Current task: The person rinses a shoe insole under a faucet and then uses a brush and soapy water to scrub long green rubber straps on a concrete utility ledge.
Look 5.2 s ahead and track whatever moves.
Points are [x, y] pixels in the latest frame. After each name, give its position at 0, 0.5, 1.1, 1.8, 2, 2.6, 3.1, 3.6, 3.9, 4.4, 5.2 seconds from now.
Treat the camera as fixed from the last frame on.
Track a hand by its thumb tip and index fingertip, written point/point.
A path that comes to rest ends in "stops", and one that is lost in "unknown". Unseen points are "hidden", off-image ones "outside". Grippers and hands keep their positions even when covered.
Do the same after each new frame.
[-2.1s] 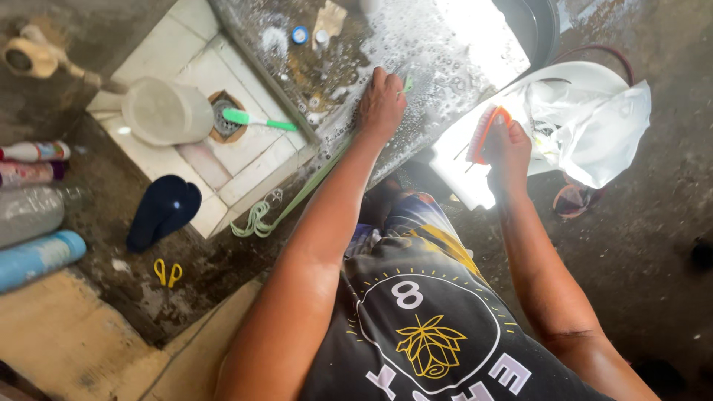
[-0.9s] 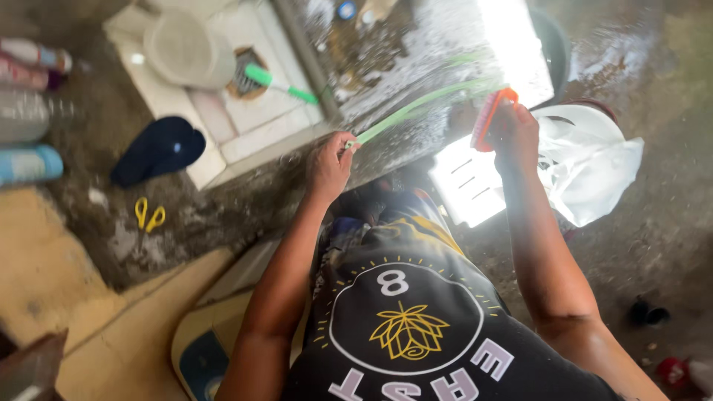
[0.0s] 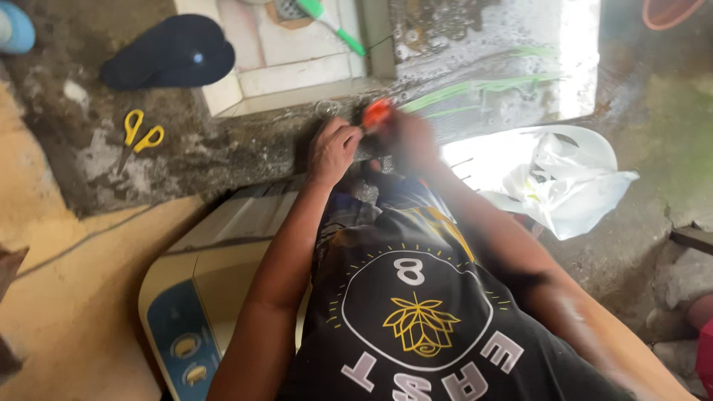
orange scrub brush: [379, 116] [377, 118] [415, 103] [358, 137] [367, 120] [407, 114] [378, 108] [373, 111] hidden hidden [459, 77]
bunch of long green straps: [459, 91] [459, 89] [459, 89] [450, 100] [453, 90] [453, 90] [434, 77] [432, 84] [436, 81] [430, 83] [426, 84]
left hand: [359, 138]/[358, 137] [358, 136]/[351, 137] [353, 137]/[344, 138] [344, 148]/[334, 145] [339, 148]/[331, 145] [411, 78]/[399, 20] [407, 92]/[402, 47] [406, 94]/[405, 38] [410, 94]/[407, 34] [406, 97]/[401, 36] [364, 113]/[364, 106]
right hand: [399, 119]/[407, 113] [397, 117]/[403, 99] [417, 119]/[414, 108] [353, 145]/[362, 131] [364, 132]/[378, 126] [406, 126]/[408, 116] [380, 120]/[388, 103] [351, 130]/[356, 109] [308, 132]/[314, 115] [320, 140]/[318, 123] [456, 78]/[462, 85]

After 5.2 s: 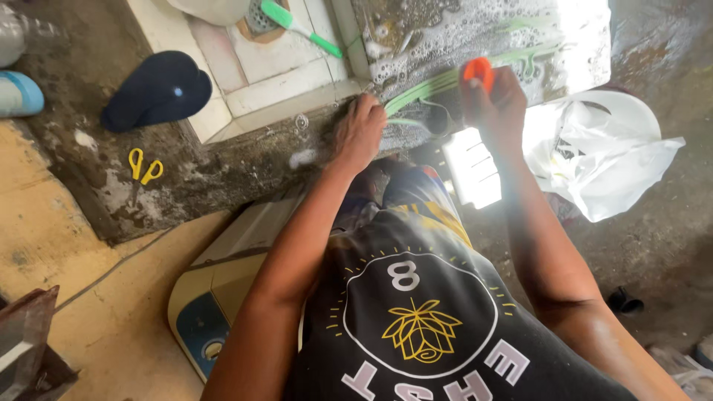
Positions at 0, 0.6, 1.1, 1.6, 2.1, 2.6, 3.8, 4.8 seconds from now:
orange scrub brush: [477, 78] [486, 91] [483, 84] [367, 120] [366, 133] [367, 125] [445, 69] [459, 69]
bunch of long green straps: [443, 82] [442, 81] [440, 89] [453, 82] [439, 92] [438, 90] [403, 118] [383, 123]
left hand: [380, 125]/[379, 118] [350, 147]/[347, 145] [342, 153]/[336, 146] [351, 145]/[344, 144] [333, 154]/[326, 151] [320, 155]/[313, 152] [338, 152]/[332, 154] [271, 164]/[265, 167]
right hand: [473, 80]/[481, 86] [482, 96]/[488, 98] [478, 91]/[484, 93] [377, 127]/[379, 112] [376, 130]/[368, 117] [383, 117]/[377, 101] [452, 72]/[442, 72] [452, 86]/[461, 80]

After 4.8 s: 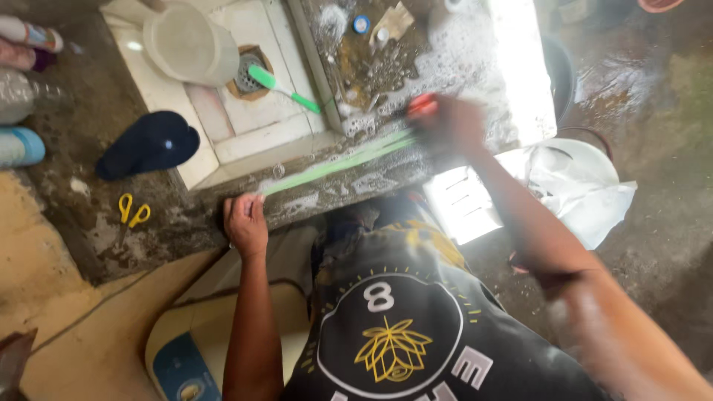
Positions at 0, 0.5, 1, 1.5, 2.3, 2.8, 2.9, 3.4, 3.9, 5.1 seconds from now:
orange scrub brush: [424, 108] [420, 96] [426, 91] [496, 77] [364, 136] [450, 80] [451, 87] [457, 90] [495, 90] [352, 152]
bunch of long green straps: [362, 157] [355, 150] [355, 148] [377, 138] [351, 146] [364, 133] [364, 138] [363, 140] [378, 160] [393, 128]
left hand: [259, 197]/[253, 200] [249, 198]/[243, 200] [249, 198]/[243, 203] [252, 197]/[246, 201] [246, 199]/[240, 203] [244, 209]/[236, 207] [243, 211]/[235, 209] [247, 211]/[240, 207] [260, 210]/[257, 208] [264, 193]/[259, 206]
right hand: [419, 123]/[428, 117] [420, 118]/[427, 100] [420, 112]/[429, 106] [479, 86]/[488, 86] [371, 147]/[363, 136] [439, 109]/[435, 105] [438, 113]/[438, 110] [454, 112]/[451, 102] [498, 117]/[501, 93] [375, 146]/[366, 143]

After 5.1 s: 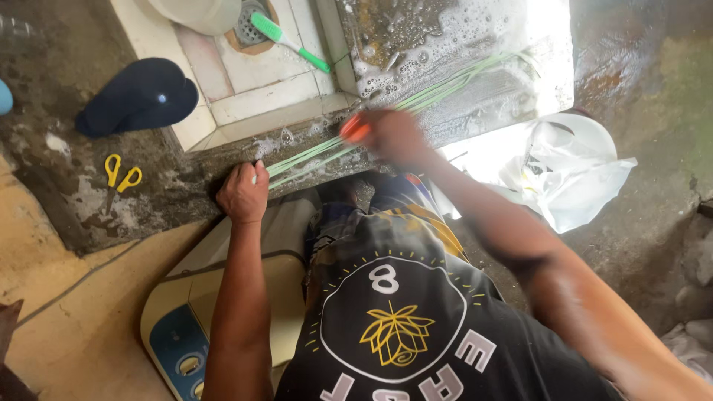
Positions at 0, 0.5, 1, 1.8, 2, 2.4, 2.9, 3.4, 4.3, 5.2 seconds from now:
orange scrub brush: [356, 128] [407, 94] [495, 52] [331, 153] [473, 81] [324, 129] [373, 128] [547, 89] [506, 154] [372, 120]
bunch of long green straps: [403, 107] [372, 137] [358, 129] [358, 121] [351, 126] [364, 114] [345, 126] [365, 119] [360, 129] [351, 142]
left hand: [259, 163]/[253, 177] [249, 165]/[243, 178] [203, 167]/[207, 180] [190, 171]/[195, 186] [189, 174]/[193, 190] [185, 171]/[190, 185] [186, 172]/[190, 186] [230, 157]/[226, 158] [407, 121]/[406, 112] [351, 129]/[349, 122]
right hand: [381, 124]/[371, 121] [403, 108]/[410, 92] [478, 66]/[494, 66] [356, 146]/[346, 133] [450, 95]/[455, 86] [336, 135]/[336, 114] [389, 122]/[399, 111] [562, 70]/[554, 85] [520, 143]/[509, 144] [380, 130]/[384, 116]

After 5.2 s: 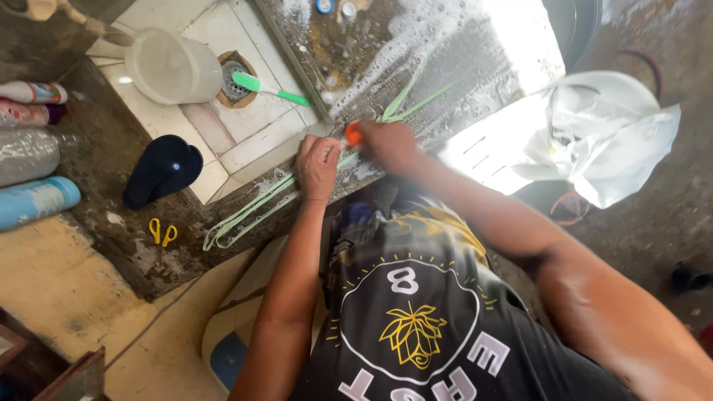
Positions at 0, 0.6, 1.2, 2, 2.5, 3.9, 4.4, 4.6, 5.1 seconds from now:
orange scrub brush: [355, 135] [425, 72] [449, 49] [451, 46] [195, 91] [455, 58] [462, 44] [361, 145] [364, 126]
bunch of long green straps: [341, 159] [346, 146] [349, 146] [348, 145] [344, 154] [346, 152] [346, 148] [334, 157] [337, 150]
left hand: [338, 148]/[334, 143] [345, 154]/[340, 151] [344, 153]/[340, 151] [346, 153]/[342, 150] [349, 153]/[340, 155] [342, 157]/[336, 155] [340, 157]/[334, 157] [336, 159]/[331, 158] [332, 160]/[327, 160]
right hand: [364, 142]/[365, 128] [428, 100]/[415, 91] [430, 84]/[428, 75] [442, 73]/[448, 71] [209, 100]/[205, 81] [437, 79]/[439, 71] [431, 62]/[427, 70] [369, 142]/[372, 126] [375, 127]/[380, 108]

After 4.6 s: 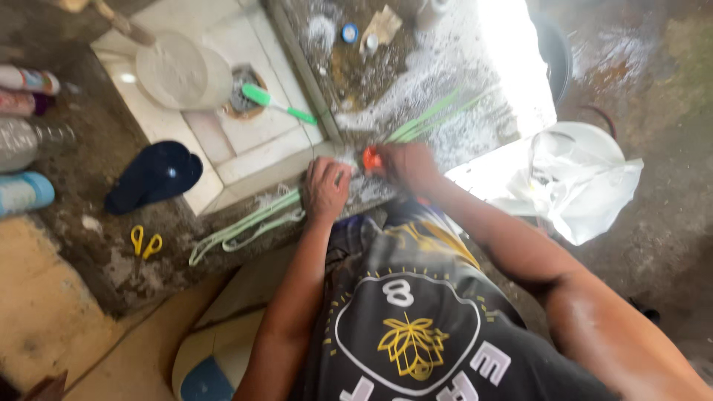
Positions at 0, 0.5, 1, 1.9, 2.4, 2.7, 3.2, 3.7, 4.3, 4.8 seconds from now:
orange scrub brush: [373, 159] [377, 141] [378, 147] [445, 106] [360, 144] [484, 73] [488, 73] [542, 86] [545, 150] [542, 164]
bunch of long green straps: [348, 169] [351, 163] [351, 159] [350, 167] [348, 164] [351, 166] [348, 169] [338, 169] [327, 170] [354, 150]
left hand: [349, 171]/[345, 169] [346, 171]/[341, 171] [345, 167]/[340, 166] [343, 174]/[339, 175] [342, 171]/[338, 169] [343, 173]/[337, 171] [340, 176]/[336, 175] [422, 114]/[416, 102] [438, 109]/[432, 102] [477, 93]/[471, 80]
right hand: [382, 157]/[386, 141] [388, 142]/[394, 125] [391, 140]/[389, 131] [449, 105]/[461, 100] [379, 139]/[378, 122] [466, 106]/[466, 91] [467, 79]/[479, 67] [523, 101]/[531, 95] [533, 155]/[535, 149] [534, 166]/[535, 165]

